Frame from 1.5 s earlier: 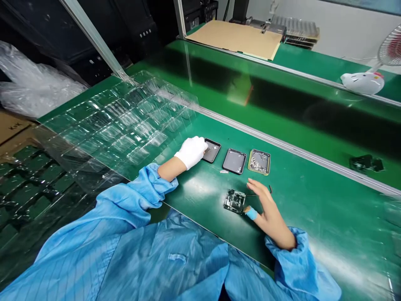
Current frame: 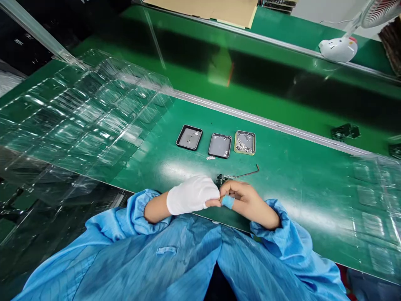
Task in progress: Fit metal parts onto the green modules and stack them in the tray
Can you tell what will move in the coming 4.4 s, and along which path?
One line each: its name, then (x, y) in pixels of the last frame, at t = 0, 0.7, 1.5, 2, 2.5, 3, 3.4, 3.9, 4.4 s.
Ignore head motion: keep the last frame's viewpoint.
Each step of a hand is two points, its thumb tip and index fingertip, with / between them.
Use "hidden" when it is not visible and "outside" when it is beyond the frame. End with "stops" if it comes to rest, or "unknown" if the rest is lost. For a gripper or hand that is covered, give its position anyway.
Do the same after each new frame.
dark green module: (221, 180) (220, 183) (220, 185) (221, 186) (221, 185) (220, 183) (220, 182) (214, 182) (210, 181)
left hand: (223, 206)/(209, 203) (221, 191)/(225, 175) (220, 194)/(225, 178) (220, 193)/(225, 179) (221, 193)/(226, 180) (222, 181)/(226, 177) (224, 189)/(224, 172) (217, 190)/(219, 170) (217, 190)/(214, 172)
right hand: (219, 198)/(220, 200) (229, 183)/(227, 185) (230, 183)/(227, 185) (230, 182)/(229, 185) (231, 181)/(229, 184) (228, 183)/(227, 184) (229, 179)/(226, 175) (222, 182)/(217, 175) (221, 177)/(214, 174)

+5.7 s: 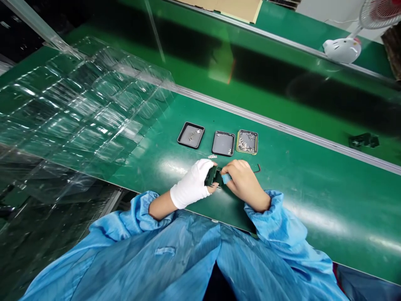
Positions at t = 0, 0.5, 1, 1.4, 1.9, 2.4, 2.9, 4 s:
dark green module: (214, 177) (215, 179) (211, 185) (212, 186) (220, 182) stops
black L-shaped hex key: (255, 171) (255, 171) (255, 171) (255, 171) (240, 175) (230, 176) stops
left hand: (216, 183)/(217, 167) (217, 185)/(219, 170) (211, 174)/(213, 175) (212, 173)/(213, 175) (220, 197)/(218, 169) (215, 189)/(217, 171) stops
right hand: (227, 176)/(221, 176) (228, 175)/(222, 176) (223, 178)/(218, 177) (224, 177)/(217, 176) (245, 176)/(239, 174) (234, 179)/(229, 179) (239, 181)/(231, 183) (240, 183)/(232, 184)

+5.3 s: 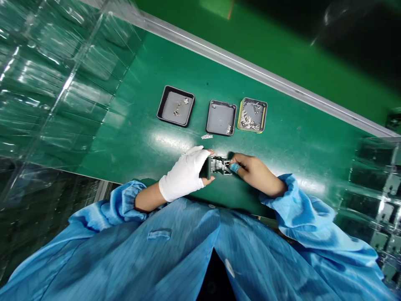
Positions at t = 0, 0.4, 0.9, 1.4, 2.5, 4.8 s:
dark green module: (218, 166) (218, 166) (217, 165) (219, 163) (221, 175) hidden
black L-shaped hex key: (230, 161) (229, 162) (233, 160) (273, 172) stops
left hand: (212, 175)/(214, 155) (210, 175)/(214, 155) (212, 175)/(215, 155) (215, 173)/(217, 146) (217, 168)/(209, 174) outside/(0, 79)
right hand: (238, 169)/(231, 169) (240, 168)/(233, 169) (241, 165)/(232, 163) (225, 182)/(218, 180) (229, 178)/(220, 175) unknown

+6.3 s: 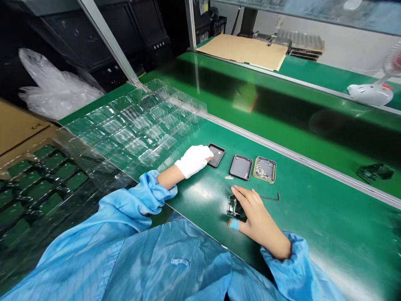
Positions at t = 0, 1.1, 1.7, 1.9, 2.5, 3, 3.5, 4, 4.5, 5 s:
small silver metal part: hidden (225, 157) (227, 167) (226, 176) (227, 191) (254, 188) (238, 205) (238, 221) (252, 208) (241, 206)
left hand: (208, 158)/(209, 160) (227, 152)/(224, 159) (231, 166)/(229, 171) (230, 175)/(226, 179) (226, 188)/(225, 193) (208, 176)/(208, 179) (239, 208)/(235, 211) (241, 220)/(233, 220) (236, 214)/(235, 193) (235, 215)/(237, 193)
right hand: (231, 219)/(232, 189) (237, 175)/(235, 164) (235, 172)/(226, 167) (234, 181)/(226, 178) (234, 196)/(225, 192) (258, 182)/(258, 182) (239, 204)/(239, 206) (239, 220)/(238, 221) (255, 207)/(254, 210) (245, 209)/(243, 212)

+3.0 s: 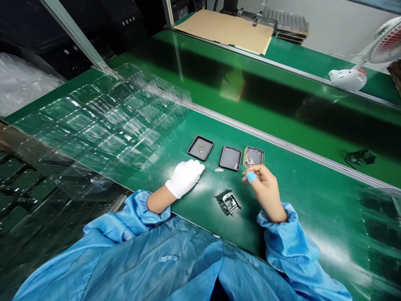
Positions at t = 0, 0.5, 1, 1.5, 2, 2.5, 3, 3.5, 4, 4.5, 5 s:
dark green module: (229, 202) (229, 202) (230, 202) (230, 201) (228, 195) (226, 200) (224, 199) (226, 198) (221, 191) stops
small silver metal part: (244, 178) (228, 196) (229, 213) (243, 198) (232, 197) hidden hidden hidden hidden hidden hidden
left hand: (197, 170)/(198, 172) (230, 200)/(226, 203) (232, 212)/(224, 211) (228, 205)/(226, 185) (227, 206)/(228, 184) (225, 207)/(229, 192) (224, 204)/(231, 193) (226, 196)/(230, 193) (220, 197)/(222, 182) (212, 182)/(214, 171) (229, 191)/(225, 191)
right hand: (248, 172)/(248, 172) (229, 196)/(230, 197) (230, 211)/(229, 213) (245, 197)/(244, 200) (236, 200)/(235, 202) (236, 201)/(232, 201) (236, 199)/(232, 199) (234, 201)/(231, 200) (244, 167)/(239, 167) (232, 153)/(230, 154) (223, 190)/(224, 191)

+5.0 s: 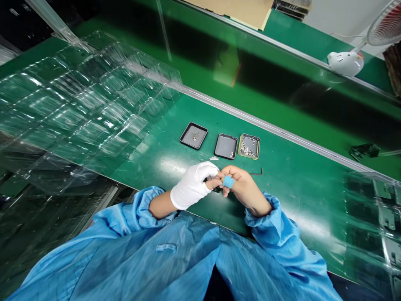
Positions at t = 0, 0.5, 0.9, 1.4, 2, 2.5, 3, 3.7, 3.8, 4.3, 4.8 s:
black L-shaped hex key: (254, 173) (254, 173) (254, 173) (254, 173) (254, 173) (254, 173) (240, 176) (228, 178) (227, 179) (256, 177) hidden
left hand: (225, 180)/(221, 180) (222, 207)/(215, 193) (216, 185)/(220, 171) (215, 187)/(220, 173) (219, 193)/(223, 174) (215, 175)/(215, 173) (213, 189)/(212, 173) (218, 194)/(213, 174) (218, 195)/(213, 174) (220, 198)/(219, 170) (214, 166)/(213, 169)
right hand: (218, 179)/(220, 180) (223, 194)/(224, 197) (228, 180)/(224, 181) (231, 183)/(223, 181) (230, 183)/(224, 180) (226, 182)/(219, 179) (242, 178)/(237, 179) (232, 185)/(227, 186) (232, 188)/(226, 187) (235, 183)/(235, 183) (236, 171)/(232, 172)

